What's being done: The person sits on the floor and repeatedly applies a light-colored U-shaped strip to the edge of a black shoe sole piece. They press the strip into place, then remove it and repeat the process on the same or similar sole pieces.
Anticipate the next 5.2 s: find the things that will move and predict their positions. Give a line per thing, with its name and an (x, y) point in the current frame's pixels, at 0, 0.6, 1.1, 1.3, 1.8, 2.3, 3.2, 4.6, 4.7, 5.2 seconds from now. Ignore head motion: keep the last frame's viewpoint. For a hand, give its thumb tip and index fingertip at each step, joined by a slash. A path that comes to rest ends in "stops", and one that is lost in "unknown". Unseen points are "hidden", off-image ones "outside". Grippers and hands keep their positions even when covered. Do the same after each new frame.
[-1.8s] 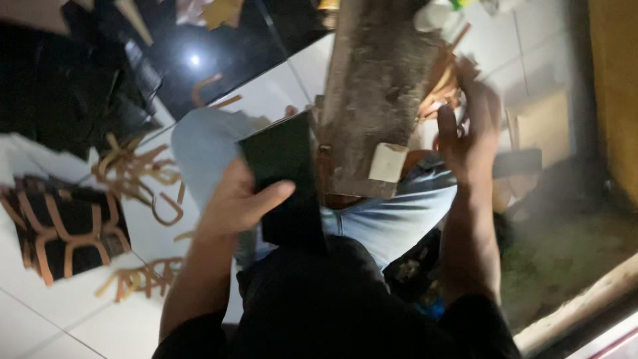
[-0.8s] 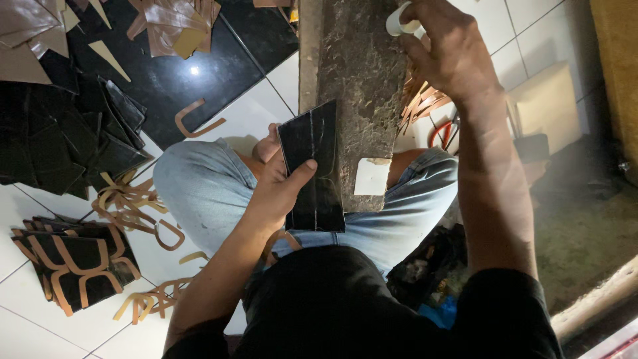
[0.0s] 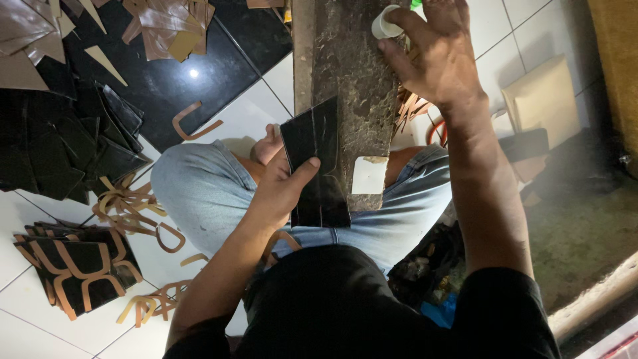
black leather panel with curved outline markings: (317, 167) (316, 162) (325, 176) (333, 188) (336, 186) (342, 186) (340, 179) (343, 154) (341, 152) (331, 145)
left hand: (316, 161)/(322, 145) (312, 157)/(318, 140) (321, 172)/(329, 151) (333, 188)/(342, 168) (335, 188)/(342, 173) (339, 187)/(350, 170) (335, 174)/(344, 153) (346, 206)/(328, 140) (342, 204)/(326, 136) (328, 188)/(314, 128)
right hand: (389, 47)/(397, 27) (410, 43)/(411, 41) (423, 147)/(398, 138) (412, 148)/(387, 127) (402, 163)/(384, 148) (388, 197)/(374, 178) (373, 218)/(364, 202) (382, 223)/(371, 203) (382, 226)/(371, 207) (379, 239)/(371, 226)

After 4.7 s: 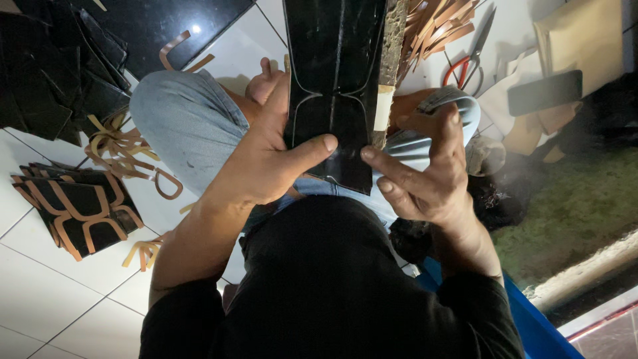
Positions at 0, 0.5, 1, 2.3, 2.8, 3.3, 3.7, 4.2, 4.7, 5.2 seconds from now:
black leather panel with curved outline markings: (334, 83) (321, 74) (340, 93) (320, 100) (329, 115) (334, 110) (336, 107) (339, 102) (326, 94) (327, 92)
left hand: (334, 147)/(317, 61) (317, 127)/(304, 53) (268, 147)/(318, 76) (314, 144)/(301, 60) (319, 165)/(307, 80) (322, 165)/(315, 78) (328, 162)/(320, 76) (332, 162)/(324, 73) (325, 153)/(299, 63) (325, 155)/(309, 68)
right hand: (381, 175)/(369, 153) (377, 190)/(368, 174) (401, 131)/(463, 75) outside (415, 77)/(384, 65) (405, 108)/(380, 97) (391, 133)/(375, 115) (375, 148)/(360, 126) (381, 159)/(368, 136) (383, 158)/(368, 132)

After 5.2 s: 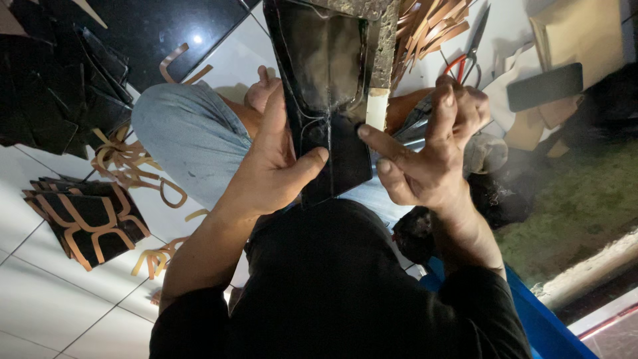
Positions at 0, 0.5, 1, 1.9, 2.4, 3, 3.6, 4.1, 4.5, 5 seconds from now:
black leather panel with curved outline markings: (325, 98) (317, 91) (320, 83) (331, 92) stops
left hand: (324, 158)/(305, 75) (321, 142)/(280, 64) (326, 131)/(290, 52) (210, 192)/(204, 189) (134, 86)/(117, 72) (143, 59)/(142, 60) (72, 97)/(76, 93) (12, 336)/(26, 320) (22, 303)/(37, 285) (150, 165)/(135, 163)
right hand: (380, 159)/(365, 135) (378, 180)/(367, 149) (391, 186)/(374, 162) (373, 158)/(381, 142) (383, 157)/(391, 143) (396, 133)/(407, 115) (412, 131)/(411, 128) (406, 140)/(408, 123) (408, 150)/(414, 133) (412, 150)/(420, 131)

